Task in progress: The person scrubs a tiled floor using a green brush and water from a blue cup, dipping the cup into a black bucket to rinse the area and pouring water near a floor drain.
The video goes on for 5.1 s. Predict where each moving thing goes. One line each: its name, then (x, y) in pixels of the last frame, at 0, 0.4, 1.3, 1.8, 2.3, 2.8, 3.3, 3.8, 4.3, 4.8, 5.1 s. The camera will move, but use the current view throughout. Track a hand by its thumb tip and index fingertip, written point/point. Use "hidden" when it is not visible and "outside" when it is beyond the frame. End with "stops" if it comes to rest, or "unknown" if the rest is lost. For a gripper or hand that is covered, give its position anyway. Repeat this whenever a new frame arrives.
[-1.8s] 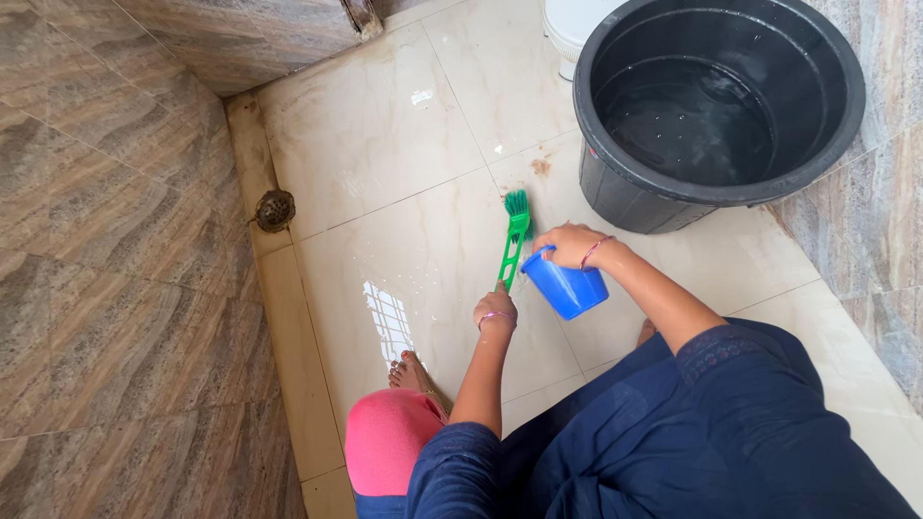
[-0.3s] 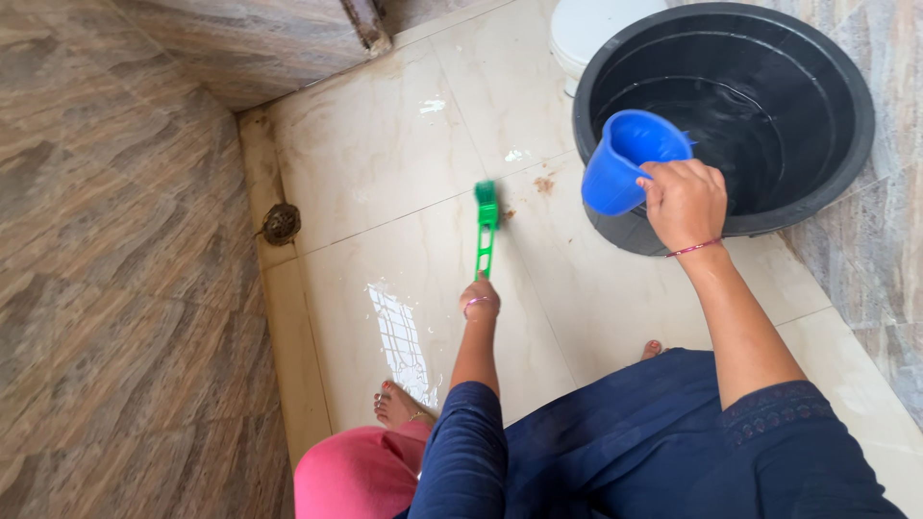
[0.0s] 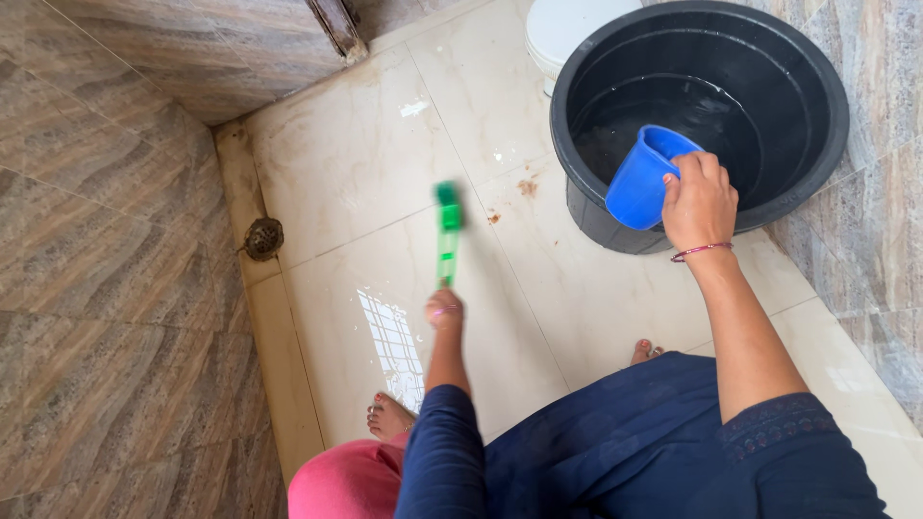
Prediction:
green long-handled scrub brush: (448, 232) (316, 316) (432, 250) (540, 238) (430, 258) (510, 244) (421, 261) (447, 260) (455, 262) (385, 278) (401, 267)
blue plastic mug: (648, 176) (653, 182) (666, 176) (656, 172) (663, 174) (665, 173) (641, 177) (571, 280) (531, 267) (557, 229) (626, 158)
left hand: (444, 292)/(441, 291) (354, 345)/(345, 348) (447, 310)/(436, 294) (528, 304)/(522, 282) (446, 319)/(428, 302) (503, 314)/(496, 293) (430, 321)/(416, 303) (454, 322)/(442, 305) (457, 327)/(446, 309) (410, 332)/(394, 320) (423, 329)/(405, 314)
right hand: (666, 179)/(673, 163) (667, 189)/(676, 176) (655, 201)/(658, 195) (643, 198)/(644, 192) (654, 200)/(658, 199) (652, 202)/(655, 197) (624, 203)/(624, 199) (545, 260)/(542, 250) (504, 255)/(506, 251) (542, 228)/(546, 218) (606, 180)/(608, 173)

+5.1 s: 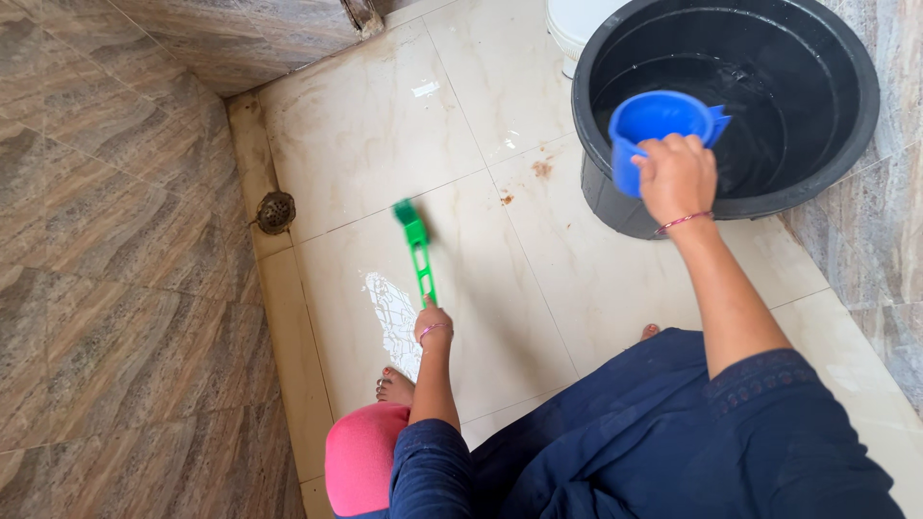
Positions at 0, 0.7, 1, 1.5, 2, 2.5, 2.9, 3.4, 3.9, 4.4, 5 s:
green long-handled scrub brush: (418, 247) (475, 217) (477, 218) (444, 248) (391, 253) (393, 244) (333, 271) (349, 218) (376, 189) (398, 175) (317, 210)
blue plastic mug: (658, 138) (673, 181) (660, 165) (672, 81) (511, 250) (429, 237) (463, 235) (473, 228) (491, 230) (507, 233) (508, 234)
left hand: (438, 309)/(421, 294) (472, 289)/(463, 271) (471, 292)/(463, 275) (441, 310)/(433, 297) (384, 308)/(379, 295) (397, 284)/(394, 289) (354, 304)/(353, 307) (369, 261)/(369, 260) (384, 244)/(387, 253) (398, 229)/(399, 233) (335, 256)/(336, 263)
right hand: (635, 161)/(637, 153) (644, 177)/(634, 177) (639, 171)/(632, 173) (660, 105)/(663, 93) (513, 253)/(498, 242) (432, 247)/(421, 243) (461, 241)/(456, 236) (478, 242)/(471, 237) (497, 241)/(490, 233) (511, 241)/(506, 237) (512, 245)/(505, 239)

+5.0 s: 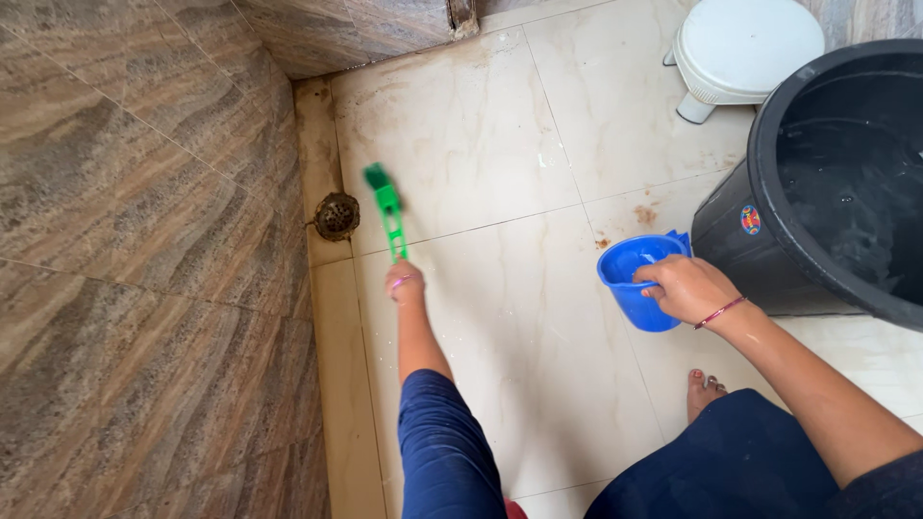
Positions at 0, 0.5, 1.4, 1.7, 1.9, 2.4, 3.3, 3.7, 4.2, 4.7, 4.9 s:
green long-handled scrub brush: (389, 209) (441, 203) (380, 220) (424, 210) (535, 200) (383, 214) (444, 171) (565, 148) (529, 167) (494, 230) (482, 247)
blue plastic mug: (643, 280) (636, 281) (644, 280) (657, 278) (656, 274) (679, 269) (712, 262) (712, 265) (717, 265) (680, 277) (644, 317)
left hand: (402, 261)/(400, 268) (434, 263)/(432, 269) (392, 271)/(389, 277) (430, 262)/(426, 266) (498, 260)/(504, 242) (412, 263)/(409, 272) (465, 237)/(454, 230) (554, 217)/(546, 198) (517, 240)/(509, 218) (489, 295)/(479, 281) (461, 301)/(454, 293)
right hand: (648, 293)/(637, 283) (637, 292)/(630, 283) (650, 291)/(640, 282) (657, 289)/(649, 278) (657, 286)/(649, 276) (682, 283)/(673, 274) (723, 282)/(714, 271) (724, 284)/(713, 274) (726, 284)/(716, 277) (683, 289)/(672, 280) (633, 318)/(618, 308)

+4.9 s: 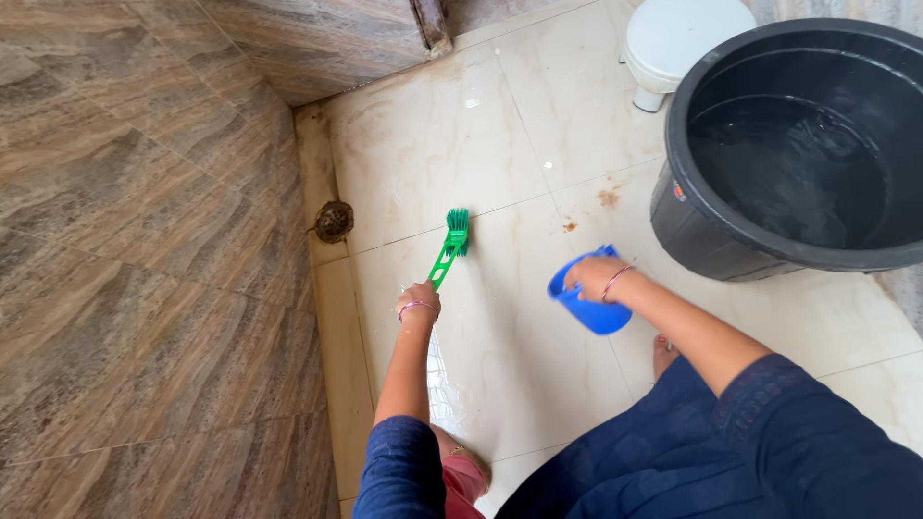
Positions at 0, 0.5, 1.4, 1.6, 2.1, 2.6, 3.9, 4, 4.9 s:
green long-handled scrub brush: (451, 247) (447, 236) (427, 228) (425, 228) (471, 230) (482, 235) (453, 208) (449, 207) (346, 250)
blue plastic mug: (591, 296) (505, 275) (514, 284) (543, 274) (770, 121) (747, 203) (757, 202) (759, 191) (542, 245)
left hand: (435, 296)/(429, 290) (437, 293)/(433, 285) (423, 286)/(416, 275) (425, 284)/(417, 273) (455, 285)/(451, 276) (462, 290)/(456, 279) (454, 272)/(446, 264) (452, 268)/(445, 261) (357, 304)/(352, 296)
right hand: (581, 297)/(569, 290) (493, 270)/(489, 264) (512, 262)/(510, 259) (536, 257)/(533, 250) (744, 152)/(744, 143) (728, 209)/(720, 202) (745, 209)/(734, 208) (748, 204)/(732, 205) (565, 256)/(542, 253)

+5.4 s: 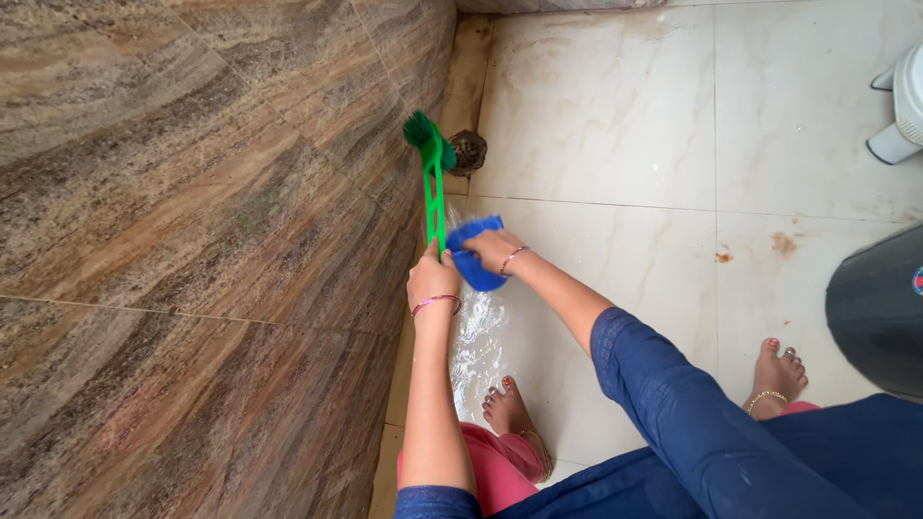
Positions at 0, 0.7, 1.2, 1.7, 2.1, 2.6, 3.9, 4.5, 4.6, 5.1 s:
green long-handled scrub brush: (433, 173) (473, 152) (482, 141) (523, 166) (428, 144) (471, 178) (542, 198) (567, 162) (566, 154) (549, 172)
blue plastic mug: (479, 254) (493, 305) (517, 273) (583, 387) (522, 224) (674, 211) outside (917, 315) (915, 323) outside
left hand: (446, 251)/(434, 239) (469, 245)/(459, 228) (482, 248)/(472, 227) (508, 250)/(501, 234) (448, 241)/(436, 226) (465, 247)/(455, 237) (511, 269)/(502, 252) (531, 234)/(522, 225) (533, 229)/(524, 219) (529, 241)/(513, 223)
right hand: (479, 259)/(464, 253) (488, 287)/(489, 286) (536, 287)/(513, 279) (568, 368)/(552, 365) (524, 198)/(512, 191) (677, 201)/(666, 189) outside (859, 312)/(864, 307) (868, 311)/(873, 301) outside

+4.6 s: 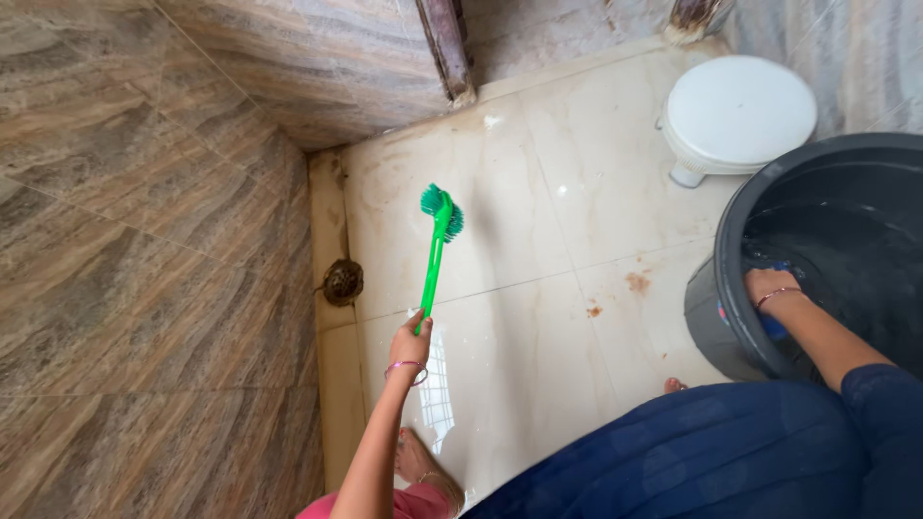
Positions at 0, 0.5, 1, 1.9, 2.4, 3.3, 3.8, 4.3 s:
green long-handled scrub brush: (437, 244) (425, 265) (407, 293) (283, 245) (267, 246) (300, 239) (316, 237) (373, 230)
blue plastic mug: (774, 296) (834, 216) (585, 271) (380, 329) (411, 266) (391, 285) (434, 318) (531, 267)
left hand: (428, 319)/(421, 310) (427, 331)/(411, 318) (404, 353)/(397, 341) (318, 323)/(307, 311) (305, 327)/(294, 314) (324, 319)/(312, 305) (332, 312)/(323, 299) (374, 299)/(367, 287)
right hand: (737, 296)/(739, 284) (812, 233)/(829, 228) (593, 294)/(595, 283) (363, 318)/(357, 307) (415, 274)/(410, 269) (392, 268)/(392, 261) (438, 314)/(436, 308) (538, 242)/(534, 236)

